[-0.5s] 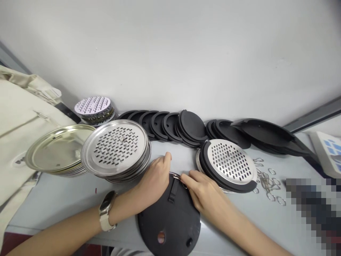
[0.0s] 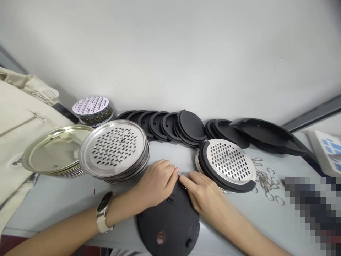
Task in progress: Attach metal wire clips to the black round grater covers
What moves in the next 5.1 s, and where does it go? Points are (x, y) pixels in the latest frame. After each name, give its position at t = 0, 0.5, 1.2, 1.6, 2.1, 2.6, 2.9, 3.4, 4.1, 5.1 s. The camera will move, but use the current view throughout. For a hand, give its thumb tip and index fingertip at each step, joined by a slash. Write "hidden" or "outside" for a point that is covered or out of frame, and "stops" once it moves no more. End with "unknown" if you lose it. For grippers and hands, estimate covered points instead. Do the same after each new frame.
left hand: (176, 169)/(172, 180) (176, 169)/(171, 181) (177, 170)/(173, 181) (176, 170)/(173, 181) (177, 170)/(173, 181) (176, 171)/(172, 182) (176, 171)/(173, 181) (176, 171)/(173, 182) (176, 172)/(173, 182) (194, 232)/(181, 225)
right hand: (192, 185)/(180, 183) (188, 181)/(183, 183) (183, 183)/(182, 185) (186, 183)/(186, 189) (186, 183)/(187, 190) (186, 184)/(185, 190) (187, 185)/(182, 185) (191, 186)/(182, 185) (192, 186)/(182, 185) (188, 181)/(182, 183)

